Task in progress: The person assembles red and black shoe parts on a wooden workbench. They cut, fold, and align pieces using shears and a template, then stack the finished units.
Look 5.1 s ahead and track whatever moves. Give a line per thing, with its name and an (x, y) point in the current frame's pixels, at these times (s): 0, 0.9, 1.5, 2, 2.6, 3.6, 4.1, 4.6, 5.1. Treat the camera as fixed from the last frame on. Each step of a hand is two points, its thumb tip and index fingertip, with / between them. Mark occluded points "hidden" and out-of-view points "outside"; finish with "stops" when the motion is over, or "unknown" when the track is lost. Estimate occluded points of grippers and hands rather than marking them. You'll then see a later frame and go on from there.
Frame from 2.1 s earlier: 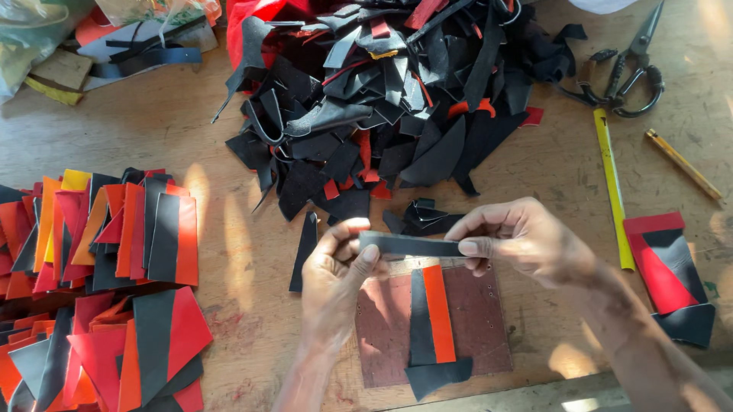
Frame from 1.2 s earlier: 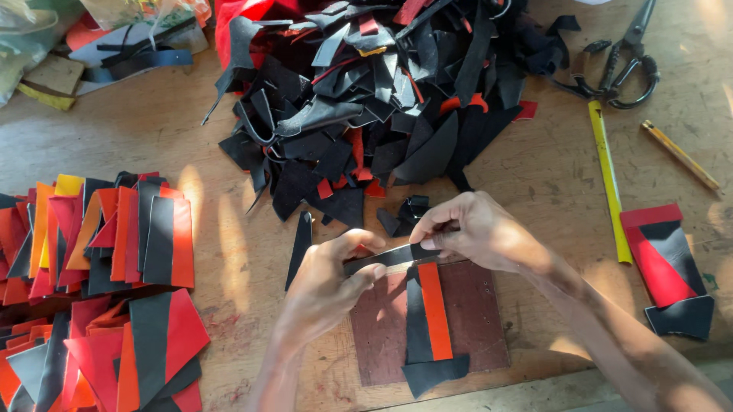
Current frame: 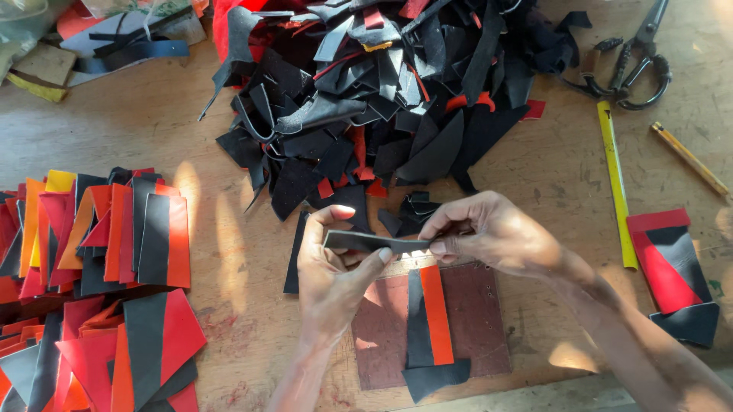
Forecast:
black leather strip: (378, 243) (395, 208) (402, 160) (407, 129) (415, 135) (444, 244) (504, 160) (465, 156) (489, 187)
black-handled shears: (638, 55) (638, 55) (638, 55) (638, 55) (638, 55) (638, 55) outside outside (544, 315)
left hand: (387, 249)/(358, 220) (375, 206)/(377, 199) (387, 155)/(389, 152) (391, 125)/(391, 121) (418, 138)/(412, 125) (444, 256)/(434, 238) (519, 169)/(504, 146) (465, 169)/(455, 142) (507, 200)/(481, 164)
right hand: (429, 248)/(420, 241) (436, 196)/(424, 189) (441, 146)/(430, 140) (437, 118)/(431, 110) (442, 128)/(435, 121) (479, 236)/(468, 225) outside outside (558, 332)/(540, 338)

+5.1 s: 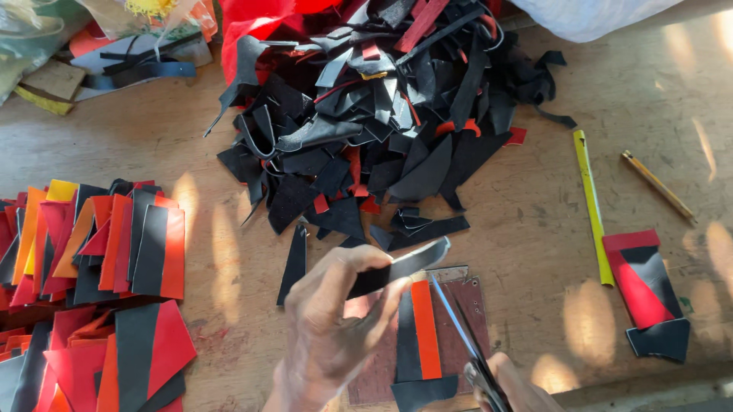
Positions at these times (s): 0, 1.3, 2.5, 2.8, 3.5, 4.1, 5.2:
black leather strip: (396, 268) (411, 234) (356, 214) stops
curved black leather piece: (424, 391) (424, 391) (424, 391) (424, 391) (424, 391) (424, 391) (429, 372)
black-handled shears: (475, 355) (483, 293) (511, 178) stops
left hand: (406, 279)/(384, 256) (442, 208)/(431, 198) (423, 265)/(422, 242) (423, 258)/(429, 241) (407, 252)/(425, 244) (411, 247)/(430, 242) (420, 255)/(429, 246)
right hand: (488, 369)/(476, 374) (467, 298)/(485, 291) (431, 256)/(425, 243) (431, 249)/(429, 254) (433, 247)/(436, 244) (449, 346)/(452, 323) (431, 376)/(443, 347)

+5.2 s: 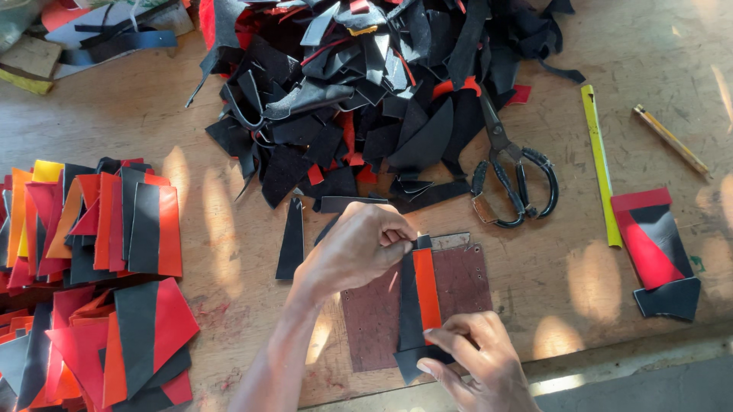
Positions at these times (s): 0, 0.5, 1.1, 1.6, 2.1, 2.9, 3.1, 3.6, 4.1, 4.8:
small black leather tab: (420, 241) (423, 246) (450, 249) (671, 147) outside outside outside outside outside outside
black and orange leather panel: (419, 298) (423, 303) (458, 304) (700, 219) outside outside outside outside outside outside
curved black leather piece: (419, 362) (423, 365) (441, 354) (673, 308) outside outside outside outside outside outside
left hand: (406, 245)/(416, 235) (405, 260)/(414, 254) (454, 261)/(458, 251) (681, 172)/(676, 171) outside outside outside outside outside outside
right hand: (422, 365)/(434, 336) (436, 372)/(453, 346) (475, 358)/(478, 342) (728, 312)/(720, 291) outside outside outside (723, 262)/outside outside (731, 261)/outside

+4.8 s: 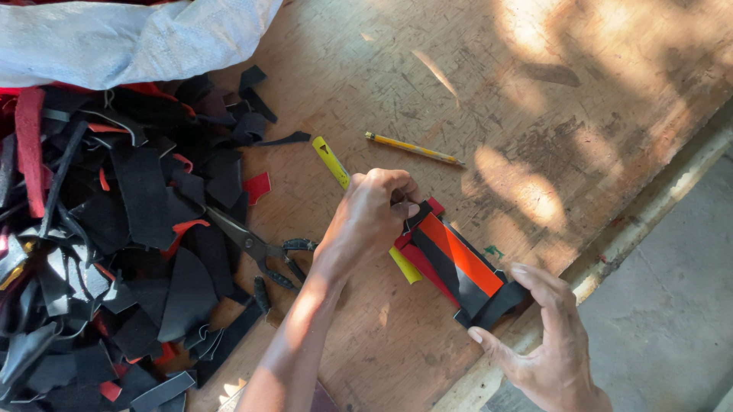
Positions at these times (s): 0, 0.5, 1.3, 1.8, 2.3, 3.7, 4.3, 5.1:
black and orange leather panel: (455, 263) (455, 263) (468, 277) (469, 277) (464, 271) (449, 251) (441, 243) (456, 259)
curved black leather piece: (499, 306) (501, 309) (501, 315) (502, 318) (498, 316) (484, 301) stops
left hand: (415, 208)/(415, 197) (416, 212)/(420, 200) (456, 322)/(467, 258) (479, 339)/(464, 252) (471, 338)/(458, 249) (399, 233)/(399, 223) (399, 229)/(398, 215) (413, 230)/(420, 213)
right hand: (475, 336)/(518, 270) (479, 343)/(526, 288) (491, 350)/(505, 308) (487, 351)/(503, 309) (497, 351)/(510, 321) (447, 318)/(443, 267) (427, 287)/(425, 238) (501, 268)/(489, 240)

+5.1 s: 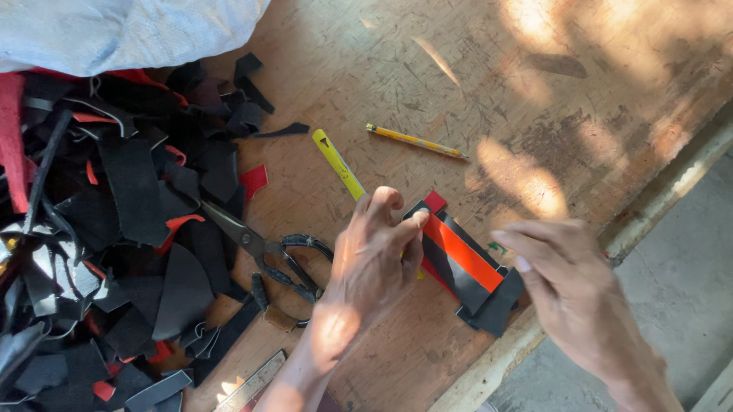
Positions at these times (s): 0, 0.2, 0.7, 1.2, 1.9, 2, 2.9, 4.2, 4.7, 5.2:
small black leather tab: (416, 212) (415, 212) (416, 212) (406, 207) (406, 207) (406, 207) (406, 207) (406, 207) (406, 207) (400, 205)
curved black leather piece: (499, 304) (499, 304) (495, 317) (493, 323) (478, 320) stops
yellow ruler strip: (353, 185) (353, 185) (353, 185) (353, 185) (353, 185) (353, 185) (353, 185) (297, 143) (291, 133) (291, 133)
yellow pencil: (417, 142) (417, 142) (417, 142) (417, 142) (417, 142) (417, 142) (387, 119) (385, 101) (335, 125) (335, 125)
left hand: (419, 234)/(426, 217) (420, 249)/(418, 213) (428, 260)/(422, 221) (382, 259)/(377, 217) (281, 407)/(300, 353) (275, 407)/(294, 358) (287, 346)/(271, 291) (263, 142)/(245, 129) (347, 202)/(343, 205) (376, 209)/(393, 196)
right hand: (509, 274)/(497, 245) (509, 328)/(506, 291) (482, 348)/(504, 287) (475, 351)/(499, 291) (329, 287)/(296, 255) (308, 283)/(296, 245) (331, 159)/(335, 142) (356, 116)/(371, 98) (455, 222)/(453, 198) (489, 340)/(500, 274)

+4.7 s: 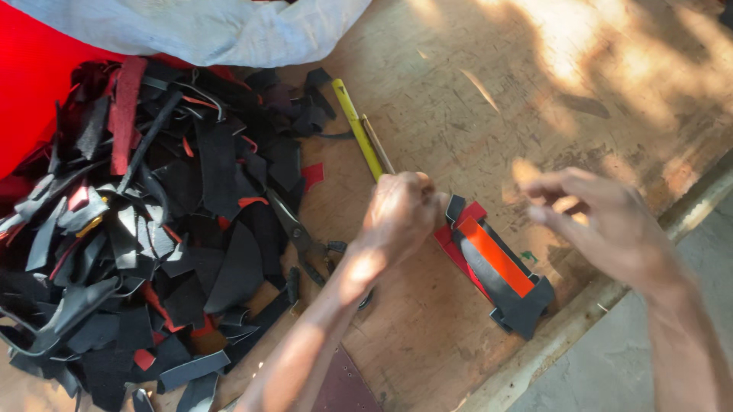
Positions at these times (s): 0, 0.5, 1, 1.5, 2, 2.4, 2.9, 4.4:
small black leather tab: (455, 208) (455, 209) (455, 210) hidden hidden hidden hidden (400, 239)
black and orange leather panel: (491, 261) (491, 261) (491, 261) (490, 253) (488, 254) (471, 263) (432, 284) (435, 282)
curved black leather piece: (529, 309) (529, 309) (526, 301) (532, 297) (524, 298) (503, 309) (463, 333) (472, 329)
red and black leather stack: (465, 259) (465, 259) (465, 259) (465, 254) (462, 257) (446, 267) (409, 291) (411, 282)
left hand: (438, 189)/(432, 193) (456, 202)/(473, 191) (464, 191)/(486, 184) (488, 206)/(505, 187) (477, 217)/(505, 199) (457, 228)/(484, 207) (406, 252)/(431, 230) (376, 257)/(383, 235)
right hand: (533, 215)/(529, 196) (558, 327)/(566, 268) (551, 311)/(555, 250) (545, 291)/(551, 243) (532, 275)/(540, 238) (512, 284)/(517, 247) (468, 309)/(474, 274) (444, 226)/(421, 203)

